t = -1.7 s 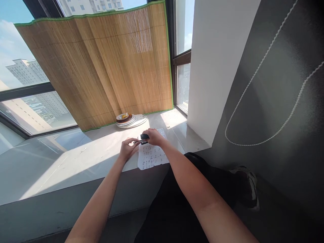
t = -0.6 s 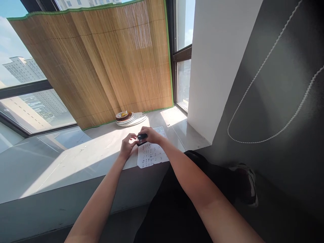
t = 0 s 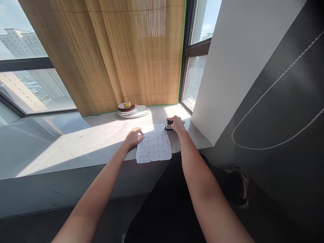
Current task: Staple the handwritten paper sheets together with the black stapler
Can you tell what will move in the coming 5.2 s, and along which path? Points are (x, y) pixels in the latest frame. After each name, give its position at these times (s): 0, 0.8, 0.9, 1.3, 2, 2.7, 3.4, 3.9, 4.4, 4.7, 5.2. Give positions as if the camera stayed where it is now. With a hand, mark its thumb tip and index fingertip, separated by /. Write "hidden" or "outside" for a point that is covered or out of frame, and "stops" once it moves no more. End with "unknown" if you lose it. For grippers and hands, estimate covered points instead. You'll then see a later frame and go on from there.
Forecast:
black stapler: (169, 124) (167, 125) (167, 125) (166, 124) (172, 125) (167, 126) (169, 124) (170, 125) (166, 124) (169, 116) (161, 129)
handwritten paper sheets: (153, 144) (152, 145) (153, 145) (154, 144) (153, 146) (150, 148) (147, 149) (146, 149) (145, 148) (146, 147) (162, 140)
right hand: (172, 125)/(166, 121) (161, 124)/(162, 123) (161, 125)/(162, 123) (166, 128)/(161, 120) (166, 129)/(160, 121) (162, 119)/(161, 124) (160, 121)/(160, 124) (160, 123)/(161, 128) (164, 125)/(164, 122) (168, 120)/(169, 118) (158, 130)/(158, 127)

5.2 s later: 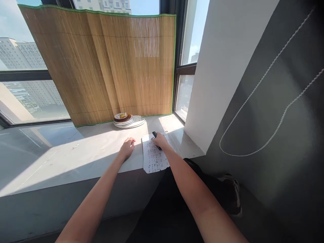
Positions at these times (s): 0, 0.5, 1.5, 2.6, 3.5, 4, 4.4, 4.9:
black stapler: (156, 140) (163, 140) (163, 140) (148, 143) (148, 141) stops
handwritten paper sheets: (155, 154) (155, 154) (122, 165) (150, 157) stops
left hand: (133, 146)/(135, 143) (133, 146)/(136, 145) (103, 142)/(109, 144) (140, 147)/(142, 142) (144, 149)/(142, 144) (144, 149)/(140, 141) (143, 149)/(139, 140) (142, 148)/(137, 138)
right hand: (153, 141)/(154, 137) (168, 128)/(168, 131) (126, 141)/(128, 135) (144, 136)/(149, 137) (147, 138)/(144, 136) unknown

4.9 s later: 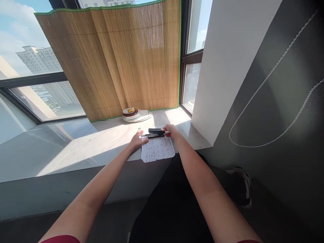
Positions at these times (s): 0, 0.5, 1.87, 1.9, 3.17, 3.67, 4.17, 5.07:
left hand: (149, 140)/(144, 131) (147, 138)/(143, 130) (145, 135)/(143, 133) (145, 136)/(143, 133) (134, 129)/(138, 133) (140, 131)/(139, 127) (141, 132)/(140, 133) (144, 130)/(145, 128)
right hand: (163, 128)/(163, 128) (156, 133)/(154, 131) (156, 135)/(156, 131) (155, 134)/(155, 129) (173, 126)/(172, 125) (163, 126)/(160, 126) (158, 124)/(157, 125) (154, 133)/(154, 131)

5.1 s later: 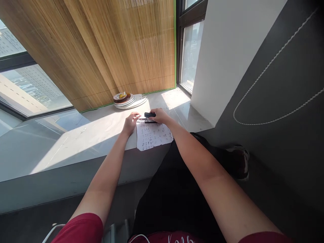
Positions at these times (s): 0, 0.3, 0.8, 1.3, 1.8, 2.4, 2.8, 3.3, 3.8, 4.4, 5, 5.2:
black stapler: (150, 117) (150, 118) (151, 117) (150, 117) (151, 117) (151, 117) (143, 121) (165, 109) (168, 111) (164, 111) stops
left hand: (138, 117)/(140, 114) (141, 119)/(142, 119) (143, 120)/(142, 119) (142, 120)/(141, 119) (142, 120)/(141, 120) (140, 119)/(140, 120) (144, 122)/(140, 118) (145, 123)/(147, 121) (140, 125)/(145, 124) stops
right hand: (150, 119)/(149, 117) (150, 118)/(150, 117) (150, 118)/(150, 117) (150, 120)/(150, 117) (151, 119)/(150, 116) (151, 117)/(150, 116) (143, 119)/(139, 121) (168, 108)/(164, 106) (171, 110)/(167, 110) (165, 110)/(161, 107) stops

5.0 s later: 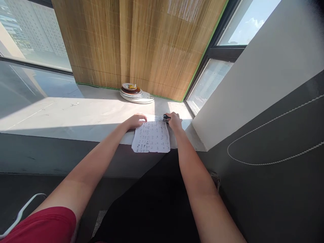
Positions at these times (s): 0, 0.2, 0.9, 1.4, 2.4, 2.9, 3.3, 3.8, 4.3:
black stapler: (167, 118) (168, 117) (167, 118) (166, 118) (166, 118) (166, 118) (175, 114) (149, 119) (152, 122)
left hand: (141, 123)/(146, 123) (141, 123)/(146, 124) (141, 124)/(146, 124) (141, 124)/(146, 124) (141, 124)/(146, 124) (141, 123)/(146, 124) (141, 123)/(146, 124) (136, 114)/(139, 113) (135, 114)/(139, 114)
right hand: (170, 119)/(165, 114) (171, 118)/(167, 113) (170, 118)/(165, 114) (170, 119)/(165, 114) (170, 119)/(165, 114) (164, 121)/(163, 118) (178, 116)/(177, 109) (150, 121)/(149, 119) (174, 115)/(171, 117)

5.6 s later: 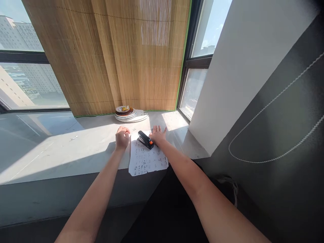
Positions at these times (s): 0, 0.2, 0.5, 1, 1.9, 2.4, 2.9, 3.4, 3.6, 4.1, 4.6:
black stapler: (145, 140) (145, 140) (151, 139) (150, 137) (149, 137) (152, 136) (152, 137) (152, 136) (151, 136) (150, 136) (146, 130)
handwritten paper sheets: (147, 155) (152, 154) (152, 154) (155, 152) stops
left hand: (126, 134)/(130, 135) (137, 140)/(140, 142) (138, 140)/(141, 141) (143, 141)/(142, 137) (142, 141)/(143, 139) (143, 141)/(143, 140) (143, 140)/(142, 140) (145, 143)/(142, 137) (146, 143)/(141, 137) (144, 141)/(141, 135) (133, 134)/(133, 129)
right hand: (151, 133)/(153, 126) (156, 132)/(158, 125) (147, 132)/(149, 133) (152, 138)/(151, 136) (150, 129)/(153, 136) (162, 127)/(161, 133) (161, 132)/(160, 135) (160, 131)/(159, 135) unknown

